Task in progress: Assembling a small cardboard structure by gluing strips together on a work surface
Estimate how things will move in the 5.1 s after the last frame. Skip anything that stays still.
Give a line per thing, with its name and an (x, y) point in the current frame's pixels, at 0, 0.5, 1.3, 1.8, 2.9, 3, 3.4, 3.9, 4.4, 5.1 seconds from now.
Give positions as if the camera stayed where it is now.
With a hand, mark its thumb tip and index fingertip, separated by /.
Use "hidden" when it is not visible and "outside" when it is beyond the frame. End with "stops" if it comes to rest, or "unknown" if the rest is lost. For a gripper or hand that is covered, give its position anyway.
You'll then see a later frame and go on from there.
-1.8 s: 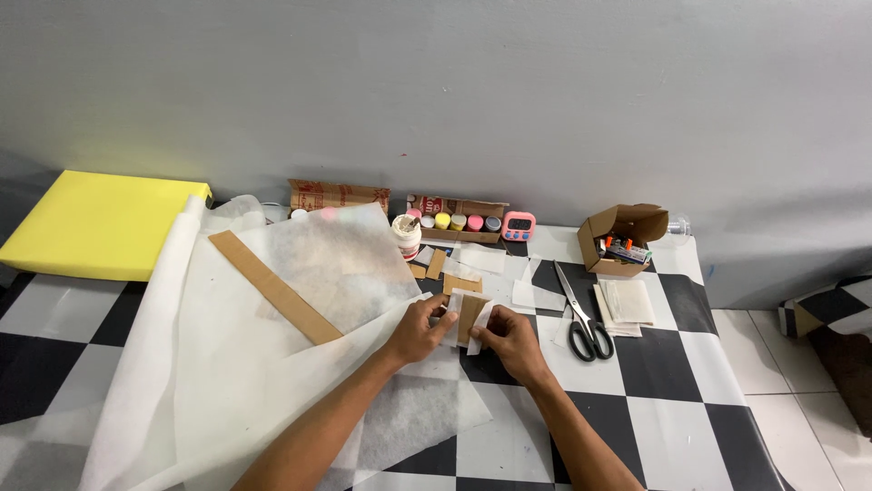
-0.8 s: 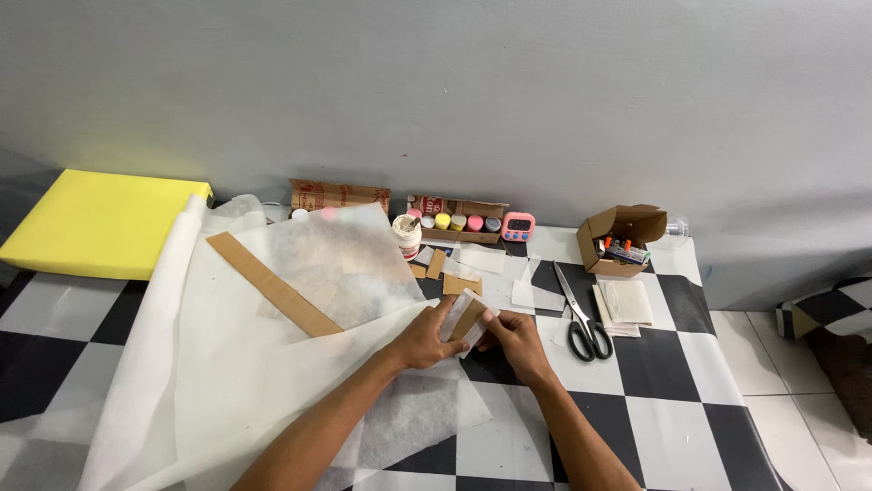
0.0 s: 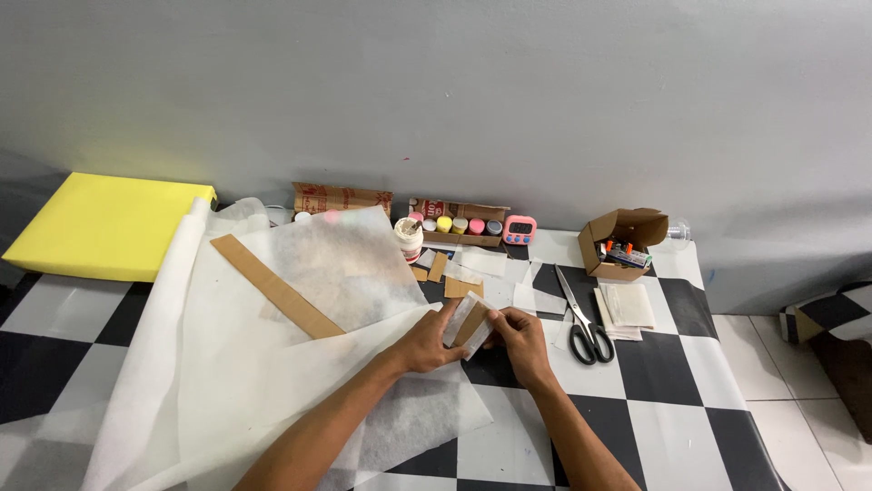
cardboard square wrapped in white fabric: (470, 325) (468, 318) (454, 351) (456, 354) (460, 339) (459, 336) (460, 331) (460, 325) (469, 312) (462, 310)
left hand: (469, 351)/(475, 297) (472, 350)/(472, 302) (465, 322)/(458, 330) (463, 324)/(460, 333) (455, 307)/(452, 323) (452, 303)/(451, 323) (451, 302)/(451, 313) (446, 298)/(452, 307) (429, 285)/(438, 279) (449, 304)/(452, 287)
right hand: (489, 312)/(484, 325) (474, 320)/(483, 336) (462, 340)/(466, 350) (465, 340)/(469, 351) (469, 329)/(474, 341) (470, 328)/(476, 339) (474, 325)/(477, 336) (477, 328)/(483, 338) (492, 319)/(488, 315) (495, 316)/(499, 298)

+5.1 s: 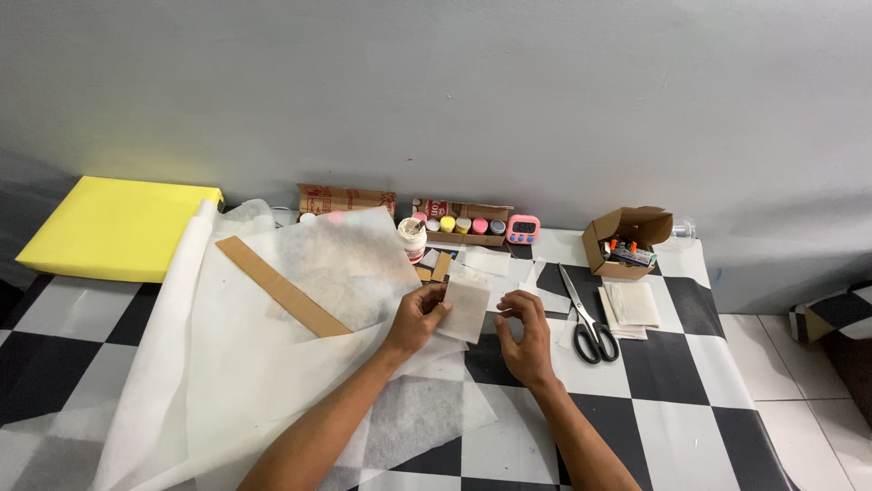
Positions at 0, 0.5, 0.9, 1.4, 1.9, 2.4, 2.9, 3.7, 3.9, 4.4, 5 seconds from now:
cardboard square wrapped in white fabric: (463, 310) (471, 304) (490, 297) (594, 270) (633, 298) (627, 297) (628, 298) (615, 301) (615, 301) (615, 301) (599, 298)
left hand: (452, 304)/(455, 287) (464, 322)/(456, 300) (466, 324)/(457, 293) (462, 321)/(458, 292) (460, 319)/(459, 292) (460, 318)/(459, 293) (459, 318)/(460, 295) (446, 305)/(456, 306) stops
right hand: (498, 316)/(502, 298) (465, 335)/(492, 293) (483, 326)/(507, 287) (573, 298)/(608, 277) (619, 312)/(652, 308) (611, 311)/(648, 304) (608, 309)/(648, 301) (576, 290)/(579, 277) (503, 311)/(501, 297) (459, 335)/(463, 309) (580, 316)/(592, 292)

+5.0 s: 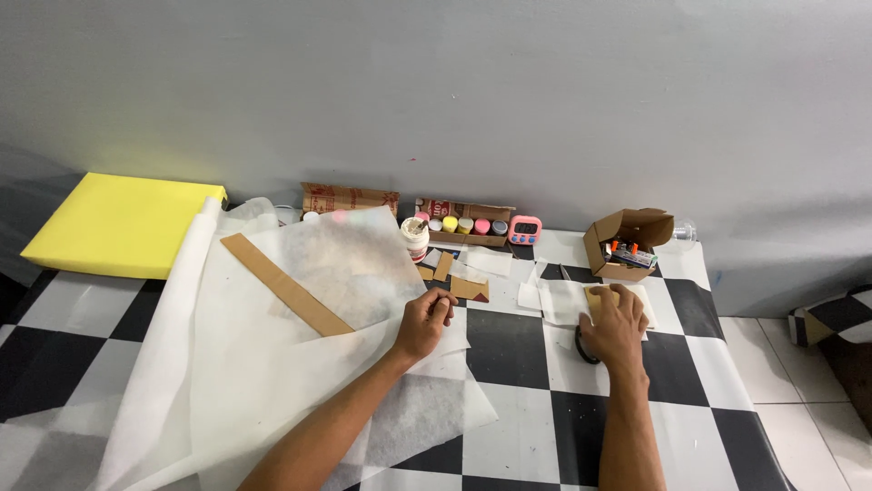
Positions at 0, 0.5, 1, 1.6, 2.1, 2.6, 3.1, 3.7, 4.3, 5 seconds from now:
cardboard square wrapped in white fabric: (599, 299) (598, 297) (597, 271) (482, 299) (474, 306) (476, 301) (473, 303) (486, 315) stops
left hand: (444, 301)/(456, 306) (444, 301)/(456, 306) (445, 301)/(457, 305) (473, 317)/(487, 316) (472, 314)/(478, 306) (465, 306)/(467, 300) (455, 311)/(466, 306) (457, 318)/(471, 318) (478, 324)/(477, 310) (476, 319)/(474, 305)
right hand: (580, 318)/(592, 294) (570, 322)/(578, 309) (604, 288)/(606, 288) (502, 315)/(503, 313) (470, 348)/(467, 335) (523, 331)/(521, 312) (554, 297)/(526, 325) (505, 316)/(508, 285) stops

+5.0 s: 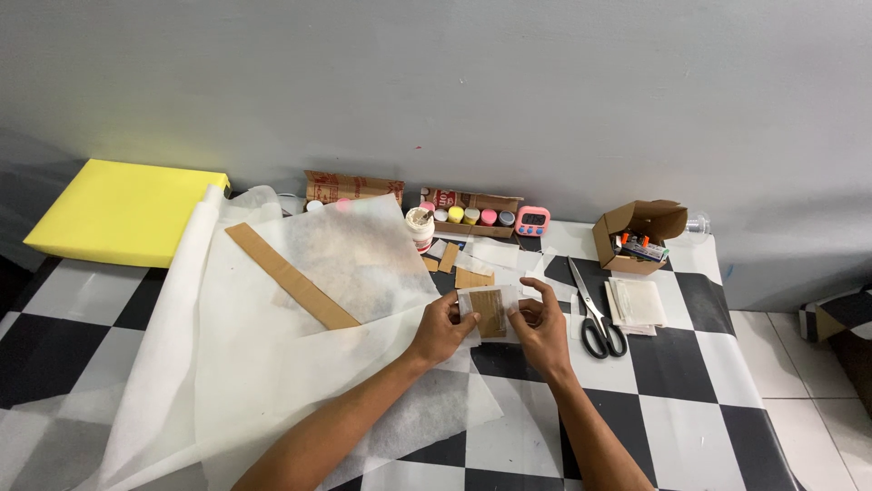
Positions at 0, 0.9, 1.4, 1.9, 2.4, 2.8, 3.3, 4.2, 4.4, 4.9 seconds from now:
cardboard square wrapped in white fabric: (488, 314) (482, 327) stops
left hand: (482, 312)/(481, 298) (470, 327)/(477, 323) stops
right hand: (514, 314)/(522, 281) (508, 318)/(511, 294) (508, 324)/(507, 298) (504, 292)/(502, 283) (437, 223)/(444, 219) (426, 213)/(429, 212) (424, 207)/(427, 201) (430, 208)/(424, 201) (429, 210)/(425, 200) (438, 202)/(436, 198)

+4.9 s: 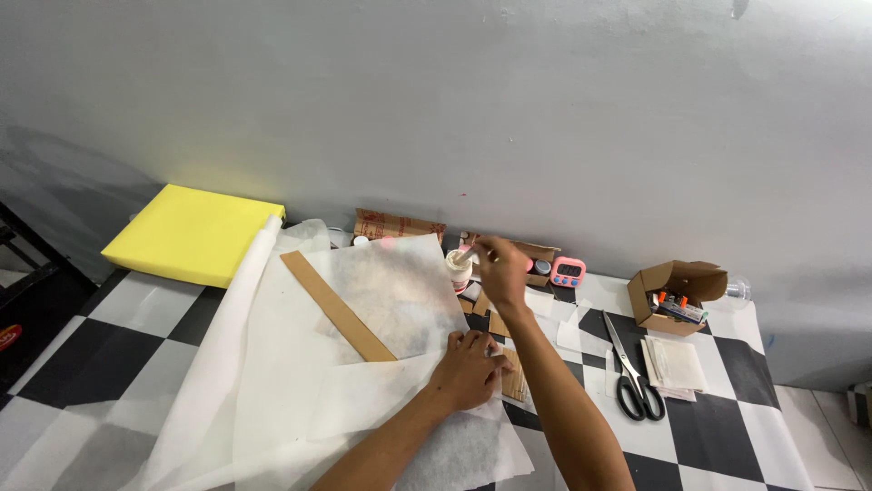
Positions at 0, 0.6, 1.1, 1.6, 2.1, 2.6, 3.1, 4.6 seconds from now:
glue applicator stick: (466, 255) (564, 293) (538, 371) (537, 369) (533, 378) (531, 378) (546, 362) (546, 368)
right hand: (477, 247)/(476, 243) (577, 288)/(578, 285) (561, 350)/(557, 345) (561, 351)/(558, 348) (556, 355)/(553, 352) (555, 354)/(553, 351) (575, 352)/(573, 348) (572, 360)/(569, 355)

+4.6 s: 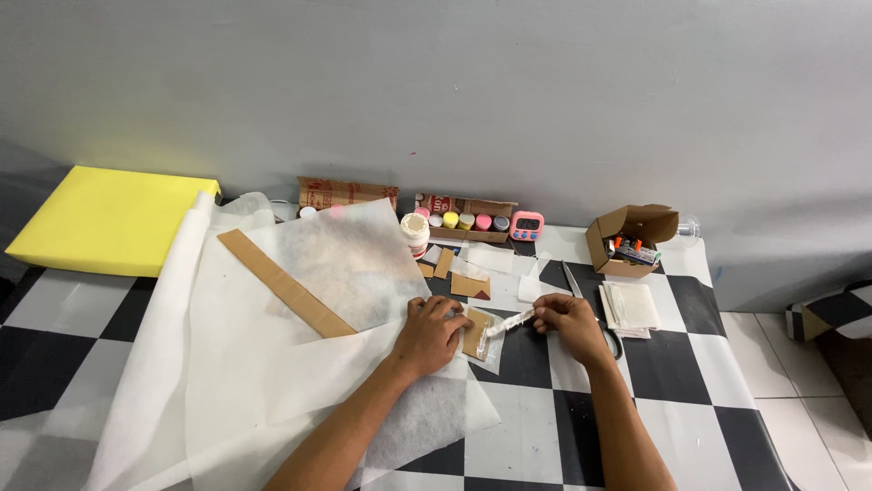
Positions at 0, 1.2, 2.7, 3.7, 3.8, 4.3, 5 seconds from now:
glue applicator stick: (511, 322) (517, 318) (415, 217) (485, 218) (493, 237) (504, 312) (510, 303)
right hand: (536, 312)/(532, 306) (543, 309)/(540, 304) (422, 213)/(420, 211) (513, 212)/(514, 205) (523, 227)/(523, 222) (525, 294)/(523, 290) (534, 287)/(531, 284)

